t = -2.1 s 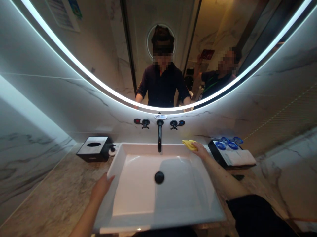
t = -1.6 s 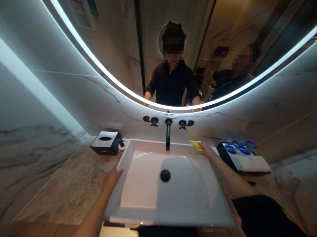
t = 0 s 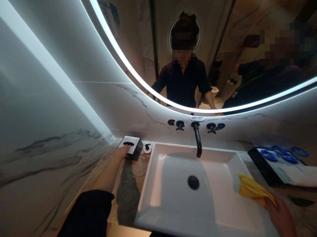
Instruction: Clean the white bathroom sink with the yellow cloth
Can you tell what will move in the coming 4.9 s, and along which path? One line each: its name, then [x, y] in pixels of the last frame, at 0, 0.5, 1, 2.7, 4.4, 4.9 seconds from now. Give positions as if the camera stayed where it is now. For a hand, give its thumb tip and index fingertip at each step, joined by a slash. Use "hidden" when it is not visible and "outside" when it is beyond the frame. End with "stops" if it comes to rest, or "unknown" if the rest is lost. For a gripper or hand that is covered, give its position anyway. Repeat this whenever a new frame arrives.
yellow cloth: [254, 190] [254, 190] [253, 190] [250, 186] [250, 185] [248, 177]
black and white tissue box: [131, 147] [126, 153] [123, 154] [127, 149] stops
left hand: [128, 156]/[131, 146] [122, 162]/[127, 152] [120, 163]/[123, 154] [150, 164]/[147, 158] unknown

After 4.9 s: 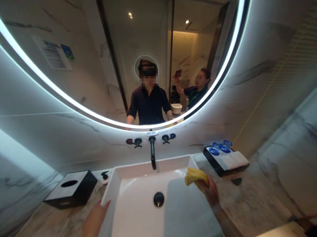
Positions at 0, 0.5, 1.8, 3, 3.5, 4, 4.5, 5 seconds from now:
yellow cloth: [196, 177] [178, 194] [174, 193] [175, 220] [160, 181] [178, 181] [148, 176] [119, 187]
right hand: [200, 180]/[201, 177] [166, 143]/[166, 150] [170, 198]/[166, 191] [175, 227]/[170, 232] [155, 187]/[154, 179] [174, 176]/[172, 174] [153, 171]/[158, 167] [117, 186]/[119, 177]

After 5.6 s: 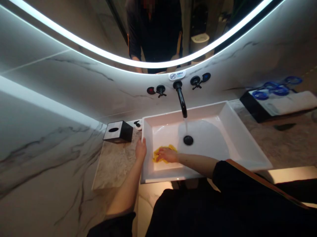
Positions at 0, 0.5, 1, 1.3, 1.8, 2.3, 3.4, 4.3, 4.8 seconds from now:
yellow cloth: [163, 154] [190, 143] [225, 147] [223, 148] [206, 133] [162, 135] hidden [223, 145] [179, 126]
left hand: [143, 139]/[141, 137] [162, 168]/[160, 165] [183, 144]/[179, 142] [192, 122]/[189, 128] [180, 125]/[181, 128] [153, 154]/[154, 154] [149, 153]/[154, 154] [188, 117]/[189, 121] [170, 139]/[171, 143]
right hand: [164, 157]/[158, 161] [194, 143]/[187, 144] [228, 147]/[220, 145] [227, 149]/[218, 146] [202, 135]/[197, 131] [159, 142]/[155, 136] unknown

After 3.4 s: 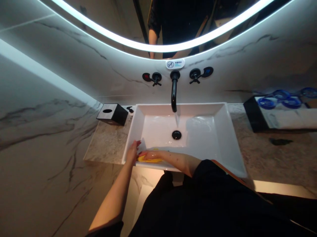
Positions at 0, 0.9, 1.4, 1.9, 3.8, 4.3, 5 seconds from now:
yellow cloth: hidden [209, 147] [171, 120] [187, 118] hidden [139, 123] [159, 160]
left hand: [135, 140]/[141, 142] [181, 113]/[181, 117] [157, 131]/[158, 135] [154, 134]/[155, 138] [155, 141]/[157, 144] [141, 143]/[145, 146] [144, 142]/[147, 143]

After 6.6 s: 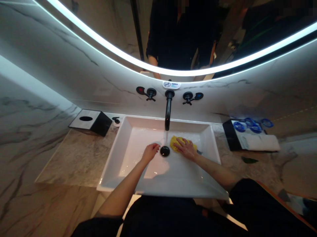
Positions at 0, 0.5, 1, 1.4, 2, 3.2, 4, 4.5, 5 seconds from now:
yellow cloth: [180, 145] [197, 134] [199, 153] [199, 176] [156, 170] [136, 141] [179, 154] [150, 150] [170, 144]
left hand: [159, 146]/[160, 149] [176, 126]/[175, 130] [174, 130]/[174, 134] [173, 134]/[171, 137] unknown
right hand: [179, 150]/[174, 145] [198, 135]/[197, 136] [201, 157]/[200, 157] [199, 179]/[201, 181] [159, 169]/[157, 167] [131, 146]/[128, 140] [176, 156]/[174, 158] [151, 152]/[147, 155] [172, 147]/[166, 145]

